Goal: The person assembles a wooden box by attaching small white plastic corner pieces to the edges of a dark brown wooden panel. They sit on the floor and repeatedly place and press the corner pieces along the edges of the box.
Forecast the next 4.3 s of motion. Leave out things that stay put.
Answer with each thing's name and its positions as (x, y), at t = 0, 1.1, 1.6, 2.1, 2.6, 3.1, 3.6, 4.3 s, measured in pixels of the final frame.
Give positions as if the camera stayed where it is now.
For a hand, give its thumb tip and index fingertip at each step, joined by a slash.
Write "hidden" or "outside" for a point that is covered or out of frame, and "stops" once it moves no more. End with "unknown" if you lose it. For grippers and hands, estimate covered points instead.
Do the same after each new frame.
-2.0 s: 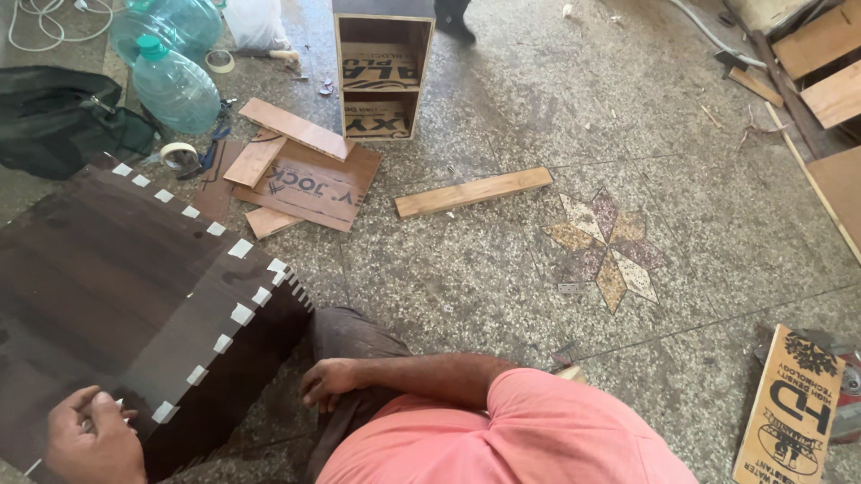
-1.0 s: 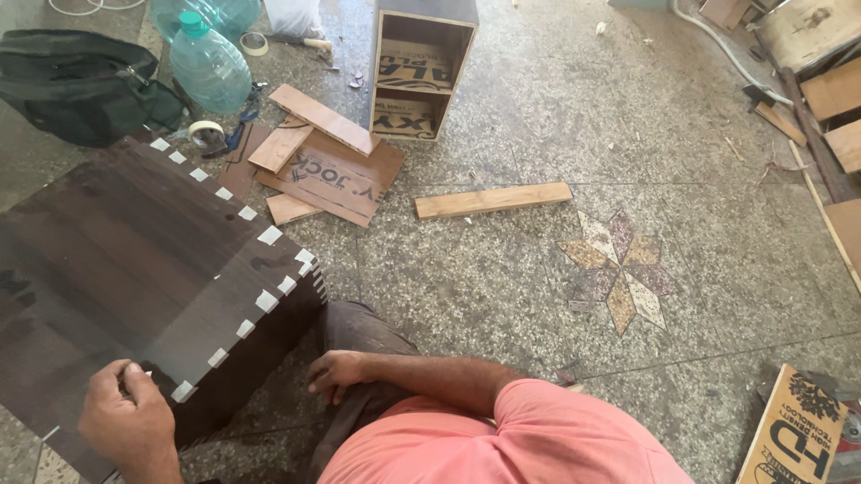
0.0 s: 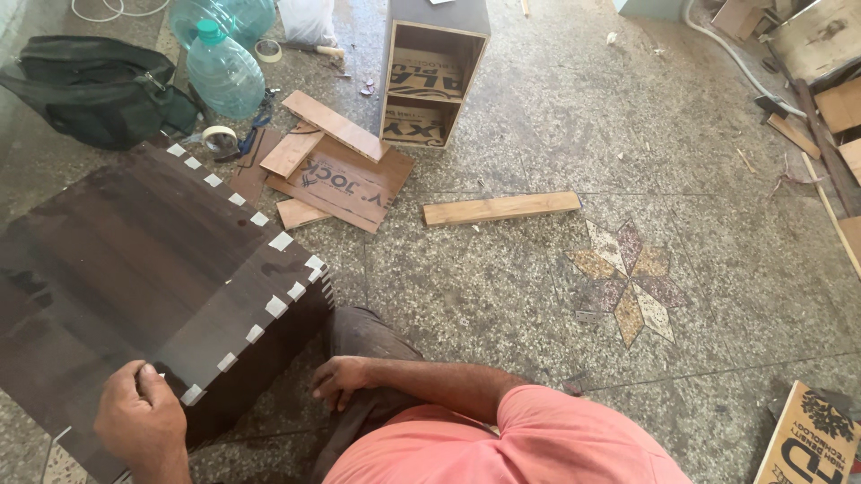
left hand: (145, 375)/(145, 375) (134, 372)/(138, 367) (148, 367)/(137, 369) (124, 383)/(131, 373) stops

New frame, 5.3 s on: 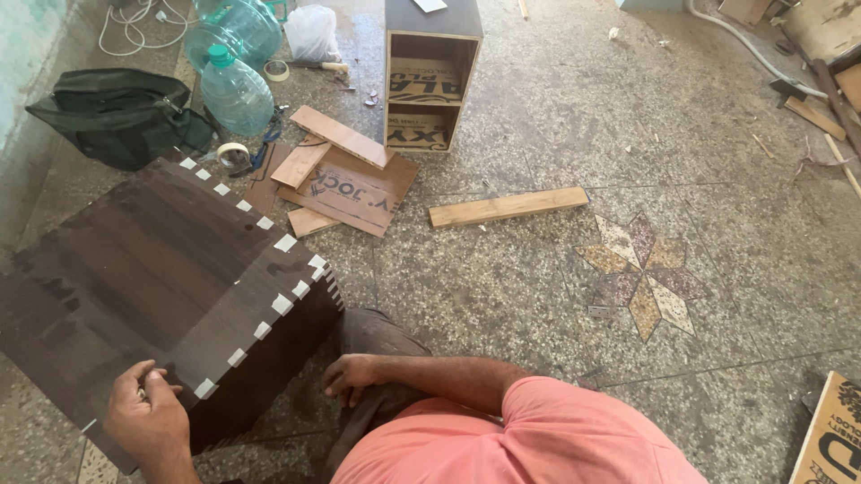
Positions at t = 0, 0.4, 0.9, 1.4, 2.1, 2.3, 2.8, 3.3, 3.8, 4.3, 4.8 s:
crumpled wad of white tape: (141, 393) hidden hidden hidden hidden hidden hidden hidden hidden (244, 434) (244, 428)
small white tape piece: (237, 358) (237, 358) (237, 358) (237, 358) (237, 358) (237, 358) (213, 356) hidden hidden hidden hidden
left hand: (152, 374)/(154, 366) (150, 365)/(147, 360) (98, 391)/(93, 380) (213, 417)/(214, 409) (243, 407)/(245, 398) (245, 406)/(246, 398) (245, 403)/(248, 395) (232, 401)/(233, 395) (225, 400)/(236, 394) (223, 415)/(229, 407) (224, 416)/(230, 408)
right hand: (329, 392)/(324, 390) (317, 407)/(311, 401) (287, 317)/(280, 306) (207, 370)/(199, 352) (202, 375)/(202, 362) (202, 378)/(193, 365) (197, 378)/(191, 370) (192, 381)/(189, 374) (245, 423)/(233, 423) (171, 411)/(163, 391) (173, 403)/(172, 394)

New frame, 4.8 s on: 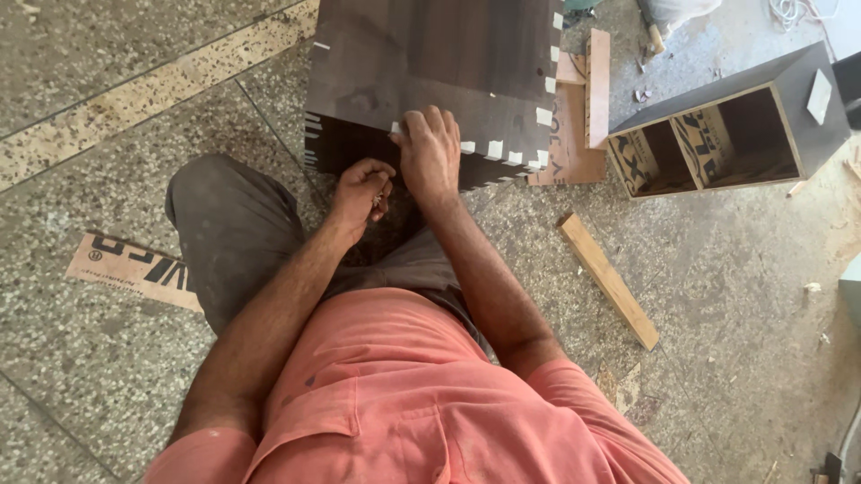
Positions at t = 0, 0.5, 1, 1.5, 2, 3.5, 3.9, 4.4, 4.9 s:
crumpled wad of white tape: (381, 198) (379, 198) (376, 200) (377, 195) (390, 207) (395, 208) (405, 208) stops
small white tape piece: (397, 128) (397, 128) (396, 134) (385, 175) hidden hidden hidden hidden hidden
small white tape piece: (467, 147) (467, 147) (467, 147) (467, 147) (467, 147) (443, 169) hidden hidden hidden
left hand: (384, 175)/(392, 177) (382, 173)/(391, 176) (378, 166)/(388, 178) (376, 155)/(395, 166) (400, 182)/(404, 186) (406, 179)/(411, 194) (415, 194)/(421, 195) stops
right hand: (396, 132)/(405, 127) (410, 130)/(415, 129) (409, 128)/(413, 125) (391, 183)/(393, 180) (462, 157)/(477, 144) (449, 173)/(449, 176) (460, 178)/(462, 174) (480, 160)/(500, 138) (481, 157)/(496, 144)

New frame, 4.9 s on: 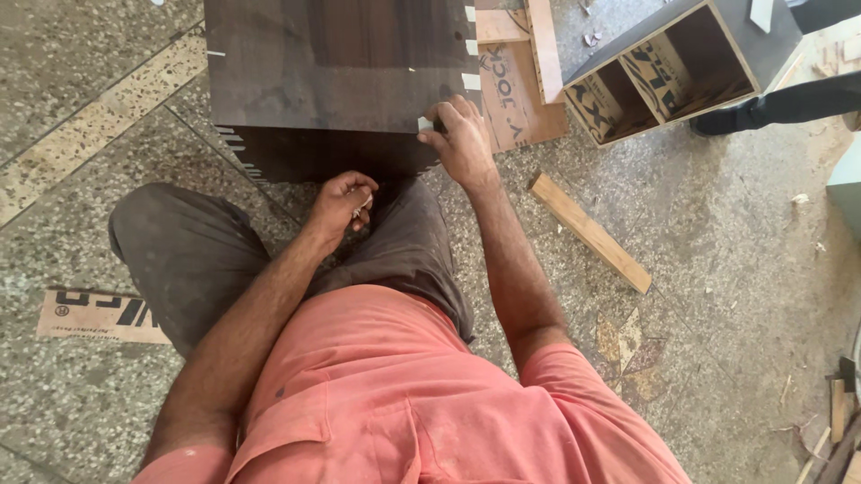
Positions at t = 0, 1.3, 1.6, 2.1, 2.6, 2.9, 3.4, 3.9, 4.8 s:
crumpled wad of white tape: (362, 208) (385, 210) (381, 209) (383, 211) (389, 206) (395, 206) (394, 206) (392, 206) (402, 205)
small white tape piece: (475, 127) (475, 127) (475, 127) (475, 127) (475, 127) (475, 127) (480, 118) (478, 119) (461, 181)
left hand: (369, 191)/(375, 191) (390, 193)/(397, 194) (388, 192)/(396, 194) (391, 192)/(398, 195) (396, 186)/(403, 190) (402, 186)/(412, 183) (400, 194)/(408, 194) (400, 193)/(407, 193) (408, 188)/(419, 189)
right hand: (422, 137)/(433, 120) (449, 143)/(462, 127) (444, 136)/(459, 129) (450, 129)/(456, 124) (447, 147)/(450, 150) (417, 201)/(415, 193) (478, 125)/(484, 130) (482, 120)/(488, 123) (471, 182)/(473, 175)

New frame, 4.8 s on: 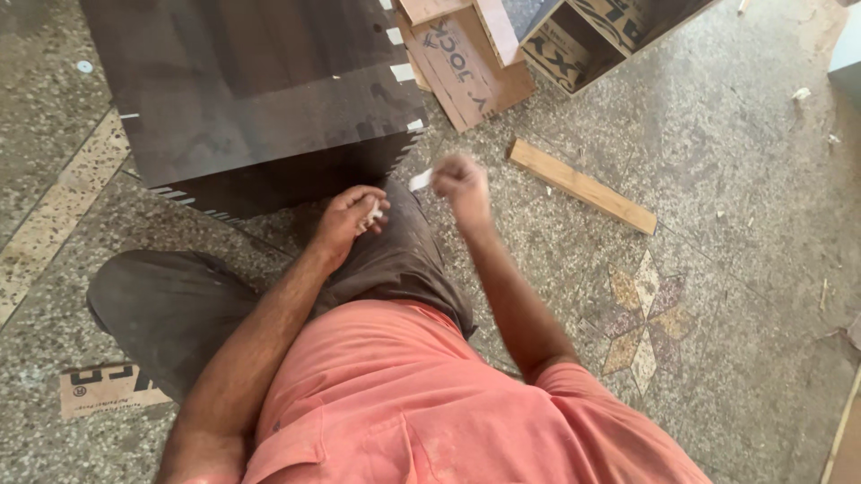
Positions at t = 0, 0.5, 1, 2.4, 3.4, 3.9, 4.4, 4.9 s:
dark brown wooden box: (258, 94) (258, 94) (258, 94) (258, 94) (261, 92) (183, 114) (161, 155) (288, 115)
crumpled wad of white tape: (371, 215) (367, 222) (369, 220) (367, 225) (284, 183) (111, 213) (127, 199) (142, 184)
left hand: (373, 196)/(385, 195) (370, 206)/(380, 203) (376, 196)/(384, 196) (373, 201)/(379, 208) (270, 152)/(277, 163) (76, 183)/(84, 187) (100, 246)/(111, 270) (117, 135)/(125, 147)
right hand: (436, 176)/(436, 169) (438, 134)/(432, 124) (393, 187)/(387, 180) (432, 148)/(429, 157) (402, 107)/(404, 109) (315, 227)/(300, 210) (334, 57)/(334, 49) (416, 87)/(418, 76)

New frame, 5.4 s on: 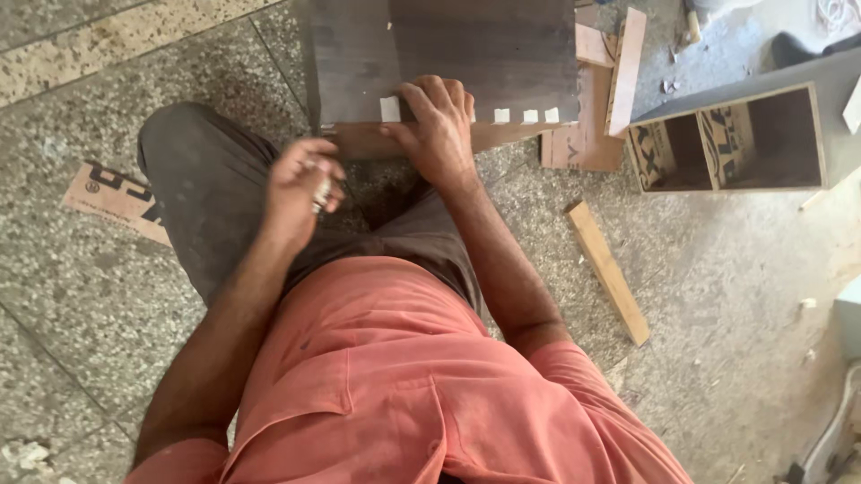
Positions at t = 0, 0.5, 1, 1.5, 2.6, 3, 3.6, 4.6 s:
crumpled wad of white tape: (323, 192) (357, 208) (369, 191) (383, 195) (384, 193) (396, 184) (409, 183) (411, 190)
wide white tape piece: (390, 109) (365, 122) (375, 160) hidden hidden hidden hidden hidden
left hand: (325, 161)/(330, 149) (367, 179)/(376, 180) (366, 154)/(385, 166) (392, 170)/(396, 173) (398, 169)/(402, 173) (404, 156)/(412, 166) (415, 167)/(423, 164) (424, 166)/(426, 171)
right hand: (388, 129)/(404, 90) (383, 123)/(390, 103) (388, 176)/(392, 173) (430, 126)/(442, 99) (444, 108)/(447, 100) (441, 125)/(444, 126) (473, 123)/(484, 106) (480, 116)/(482, 115)

